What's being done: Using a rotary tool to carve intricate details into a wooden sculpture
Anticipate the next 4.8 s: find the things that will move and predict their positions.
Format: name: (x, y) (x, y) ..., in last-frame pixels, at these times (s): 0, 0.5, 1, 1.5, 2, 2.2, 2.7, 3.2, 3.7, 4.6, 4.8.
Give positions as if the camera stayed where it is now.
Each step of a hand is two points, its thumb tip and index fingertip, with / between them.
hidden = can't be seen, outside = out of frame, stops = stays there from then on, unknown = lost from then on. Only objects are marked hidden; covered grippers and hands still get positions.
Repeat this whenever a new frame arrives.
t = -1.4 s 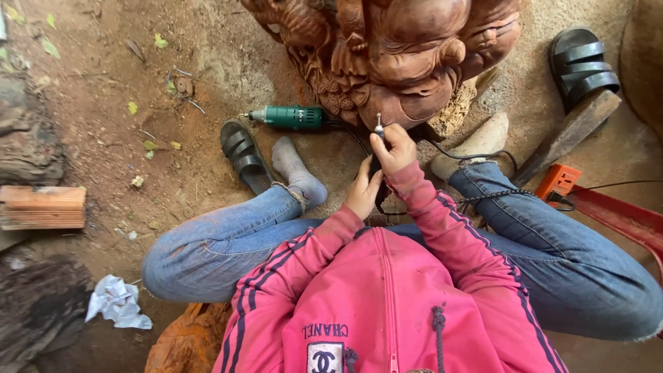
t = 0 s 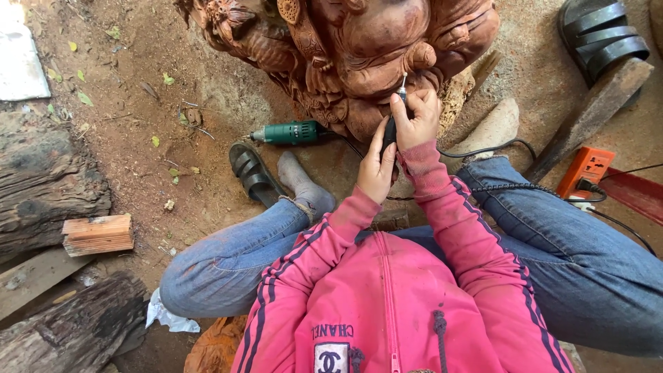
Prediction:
black corded rotary carving tool: (393, 128) (391, 130) (390, 131) (390, 131) (391, 128) (391, 128) (390, 130) (389, 134) (391, 132) (390, 136) (389, 148)
left hand: (394, 148)/(387, 120) (391, 146)/(385, 120) (390, 148)/(386, 122) (390, 148)/(386, 122) (391, 145)/(386, 119) (392, 145)/(387, 118) (391, 146)/(386, 119) (391, 151)/(383, 125) (392, 150)/(385, 123) (391, 152)/(385, 125) (388, 162)/(383, 138)
right hand: (393, 98)/(399, 113) (391, 98)/(398, 114) (391, 100)/(399, 117) (390, 100)/(398, 116) (391, 96)/(397, 114) (391, 97)/(397, 113) (391, 98)/(400, 116) (389, 100)/(397, 118) (392, 99)/(398, 117) (392, 103)/(401, 123) (386, 115)/(398, 129)

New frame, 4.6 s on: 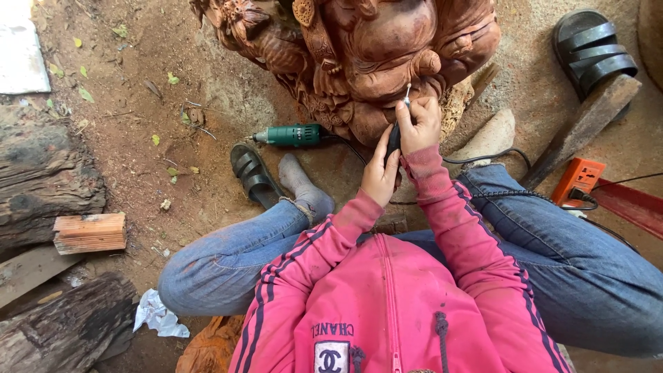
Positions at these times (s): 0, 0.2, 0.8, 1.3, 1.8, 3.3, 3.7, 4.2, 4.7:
black corded rotary carving tool: (396, 136) (393, 147) (404, 143) (401, 142) (401, 143) (396, 148) (387, 158) (364, 172) (366, 173)
left hand: (397, 150)/(391, 125) (392, 161)/(388, 138) (408, 157)/(401, 136) (407, 157)/(400, 138) (406, 156)/(401, 138) (400, 162)/(395, 143) (386, 173)/(383, 156) (354, 178)/(369, 177) (359, 177)/(371, 178)
right hand: (399, 104)/(406, 124) (392, 115)/(403, 130) (400, 109)/(413, 121) (395, 108)/(409, 120) (394, 109)/(408, 121) (385, 116)/(400, 127) (372, 132)/(386, 142) (351, 150)/(360, 158) (353, 149)/(362, 156)

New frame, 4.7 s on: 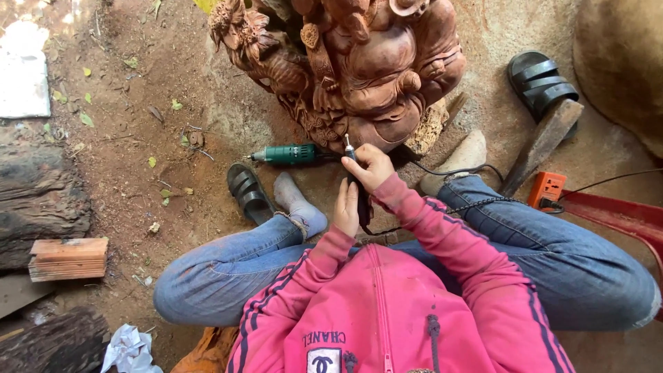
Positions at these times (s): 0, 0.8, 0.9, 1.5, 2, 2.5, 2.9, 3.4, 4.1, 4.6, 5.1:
black corded rotary carving tool: (356, 180) (389, 173) (405, 164) (453, 129) (446, 118) (439, 124) (442, 129) (451, 120) (450, 129) stops
left hand: (350, 184)/(361, 186) (385, 174)/(395, 172) (403, 163)/(412, 163) (455, 116)/(466, 123) (446, 107)/(456, 116) (438, 114)/(449, 123) (437, 126)/(442, 126) (441, 123)/(444, 118) (441, 131)/(446, 128) (439, 135)/(444, 132) (437, 134)/(440, 131)
right hand: (343, 160)/(351, 166) (386, 151)/(393, 159) (408, 138)/(413, 151) (456, 101)/(457, 119) (446, 92)/(453, 115) (439, 96)/(443, 120) (441, 99)/(446, 121) (455, 83)/(456, 106) (451, 93)/(455, 117) stops

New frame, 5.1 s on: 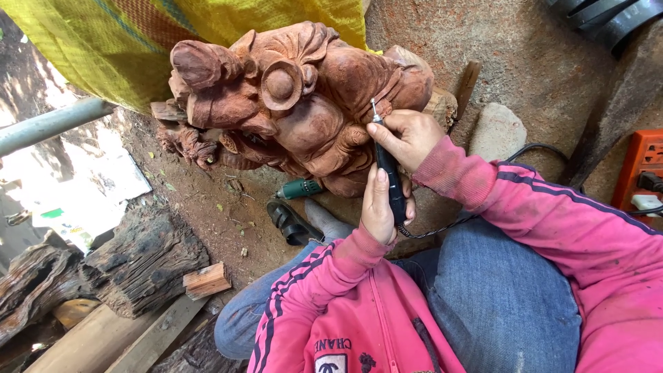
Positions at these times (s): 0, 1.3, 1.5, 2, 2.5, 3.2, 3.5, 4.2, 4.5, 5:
left hand: (377, 173)/(390, 156) (374, 172)/(391, 155) (374, 176)/(387, 156) (375, 176)/(386, 153) (375, 173)/(382, 146) (376, 169)/(390, 141) (376, 169)/(387, 139) (374, 170)/(388, 146) stops
right hand: (371, 127)/(394, 146) (363, 129)/(388, 143) (359, 134)/(381, 147) (358, 137)/(382, 148) (358, 134)/(379, 147) (363, 128)/(384, 143) (361, 129)/(383, 141) (359, 129)/(381, 142) stops

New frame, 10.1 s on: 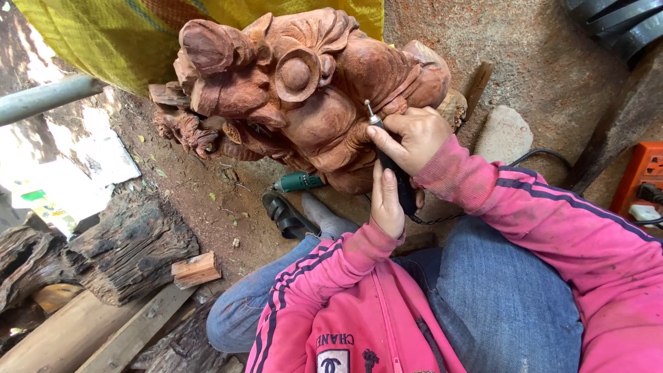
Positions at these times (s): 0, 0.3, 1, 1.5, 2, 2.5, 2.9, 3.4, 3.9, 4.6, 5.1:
black corded rotary carving tool: (392, 164) (397, 156) (397, 158) (393, 159) (404, 143) (430, 112) (426, 104) (425, 108) (424, 114) (418, 121) (414, 129)
left hand: (383, 173)/(392, 146) (387, 165)/(398, 139) (387, 166)/(401, 139) (399, 170)/(400, 143) (393, 154)/(411, 128) (439, 149)/(426, 113) (441, 135)/(422, 96) (441, 139)/(425, 104) (440, 145)/(423, 109) (434, 153)/(418, 119) (430, 156)/(416, 127)
right hand: (370, 132)/(393, 142) (379, 122)/(398, 137) (376, 125)/(399, 138) (372, 129)/(394, 138) (381, 107)/(401, 125) (399, 99)/(412, 94) (397, 91)/(408, 88) (394, 96)/(407, 91) (394, 102)/(408, 97) (390, 109)/(405, 105) (388, 118)/(399, 109)

